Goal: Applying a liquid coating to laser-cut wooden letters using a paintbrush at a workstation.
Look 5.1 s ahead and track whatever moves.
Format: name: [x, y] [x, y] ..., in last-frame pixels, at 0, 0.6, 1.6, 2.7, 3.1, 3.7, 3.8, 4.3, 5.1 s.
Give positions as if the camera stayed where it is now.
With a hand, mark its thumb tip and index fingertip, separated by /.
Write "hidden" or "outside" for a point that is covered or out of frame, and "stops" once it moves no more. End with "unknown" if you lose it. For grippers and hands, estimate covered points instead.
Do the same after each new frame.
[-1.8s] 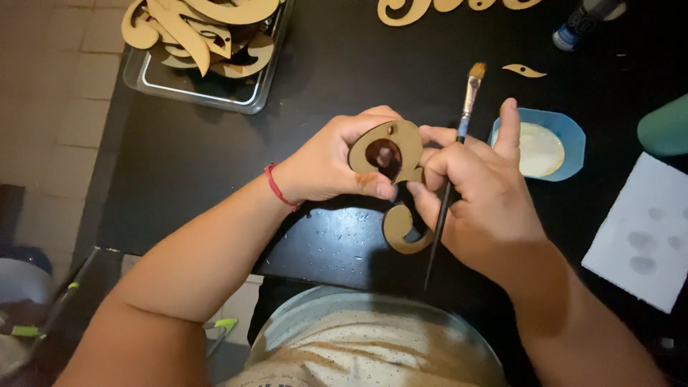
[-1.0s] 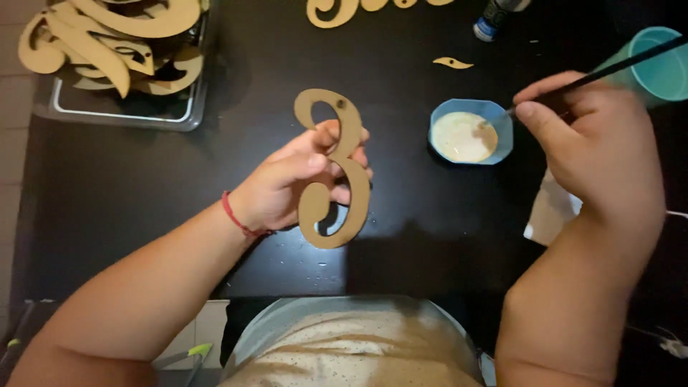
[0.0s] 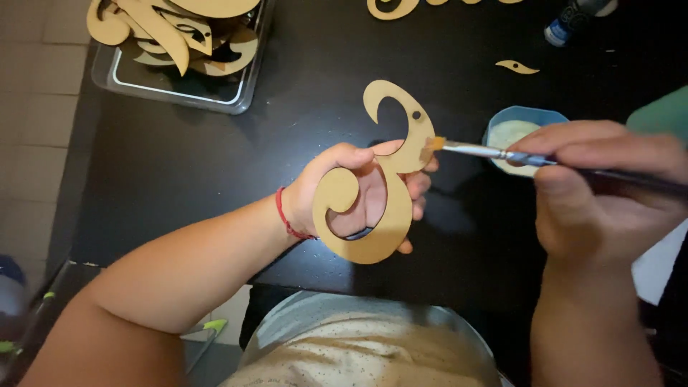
black-handled paintbrush: [559, 163] [549, 184] [543, 191] [563, 200] [564, 181] [568, 214] [567, 207] [568, 212] [552, 227]
wooden script letter shaped like a 3: [391, 168] [390, 166] [390, 167] [392, 179] [392, 192] [393, 193] [393, 200] [399, 209] [395, 205]
left hand: [371, 160]/[433, 167] [370, 153]/[429, 170] [373, 154]/[425, 165] [374, 167]/[428, 186] [381, 178]/[425, 210] [388, 180]/[430, 216] [388, 185]/[427, 217] [394, 196]/[432, 227] [392, 193]/[431, 221]
right hand: [545, 166]/[571, 155] [512, 172]/[533, 177] [490, 173]/[510, 176] [514, 188]/[537, 190] [530, 165]/[535, 168] [521, 196]/[538, 198] [512, 182]/[530, 191] [504, 181]/[525, 184] [492, 189]/[495, 193]

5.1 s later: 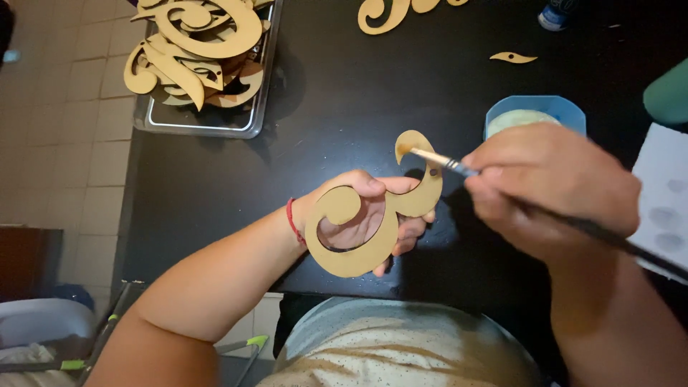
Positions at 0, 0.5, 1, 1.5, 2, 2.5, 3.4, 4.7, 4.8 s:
black-handled paintbrush: [537, 210] [551, 198] [553, 217] [543, 218] [611, 151] outside outside [560, 144] [554, 152]
wooden script letter shaped like a 3: [391, 204] [391, 204] [382, 190] [372, 176] [340, 129] [431, 73] outside hidden hidden
left hand: [385, 193]/[430, 218] [383, 193]/[426, 218] [373, 177]/[419, 205] [364, 162]/[411, 180] [331, 103]/[370, 90] [385, 53]/[417, 58] outside outside outside
right hand: [473, 178]/[480, 182] [495, 164]/[516, 179] [495, 185]/[515, 201] [501, 206]/[519, 208] [631, 133]/[639, 153] outside outside [583, 133]/[559, 133] [563, 145]/[540, 145]

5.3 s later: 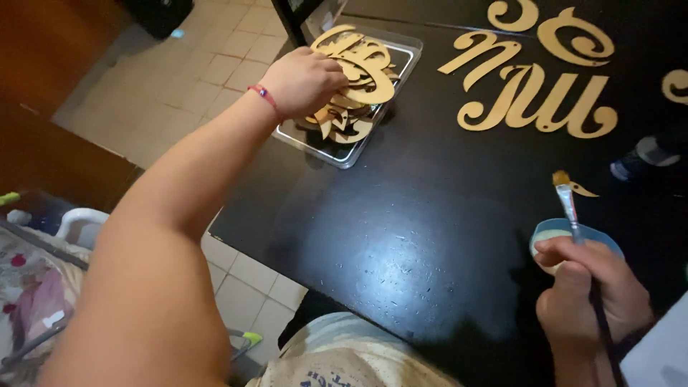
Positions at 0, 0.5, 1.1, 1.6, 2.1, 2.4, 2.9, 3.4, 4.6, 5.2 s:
black-handled paintbrush: [587, 269] [549, 255] [526, 201] [520, 219] [577, 244] [581, 249] [597, 250] [501, 235] [586, 225] [546, 222]
wooden script letter O: [358, 77] [427, 102] [452, 189] [459, 173] [488, 182] [500, 166] [501, 175] [438, 166] [500, 158] [463, 201]
left hand: [336, 88]/[341, 88] [373, 123]/[383, 114] [414, 186]/[412, 192] [443, 140]/[445, 150] [435, 201]/[440, 205] [431, 177]/[437, 168] [438, 222]/[465, 217] [459, 219]/[452, 196] [450, 186]/[449, 186] [424, 163]/[423, 166]
right hand: [573, 250]/[545, 243] [515, 233]/[515, 206] [499, 191]/[496, 174] [478, 202]/[512, 162] [520, 203]/[515, 180] [514, 200]/[523, 188] [527, 192]/[529, 196] [461, 216]/[482, 192] [544, 183]/[559, 174] [505, 206]/[520, 206]

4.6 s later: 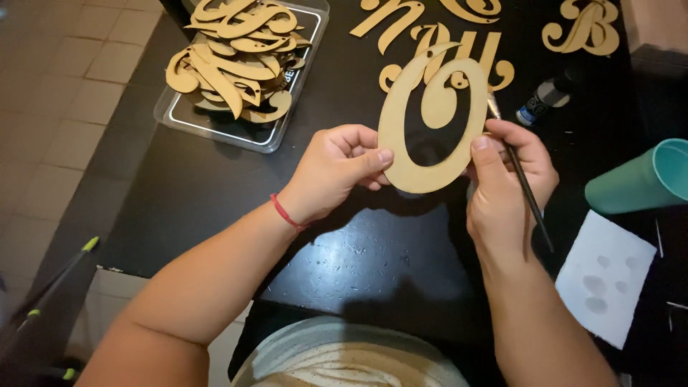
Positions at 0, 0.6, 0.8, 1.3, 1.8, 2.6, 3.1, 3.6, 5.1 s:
black-handled paintbrush: [519, 172] [495, 175] [497, 181] [497, 185] [505, 180] [547, 170] [512, 206] [448, 236] [428, 225]
wooden script letter O: [432, 118] [406, 169] [402, 168] [396, 169] [419, 177] [406, 77] [369, 87] [387, 84] [348, 81]
left hand: [391, 154]/[389, 155] [361, 133]/[363, 135] [361, 133]/[354, 139] [361, 129]/[350, 137] [367, 136]/[363, 128] [375, 133]/[374, 125] [350, 116]/[356, 114] [358, 118]/[362, 114] [362, 140]/[347, 108]
right hand: [478, 138]/[489, 126] [453, 165]/[468, 163] [457, 176]/[465, 181] [450, 187]/[461, 197] [448, 175]/[471, 184] [531, 132]/[529, 124] [482, 189]/[464, 176] [421, 225]/[403, 219] [396, 228]/[385, 222]

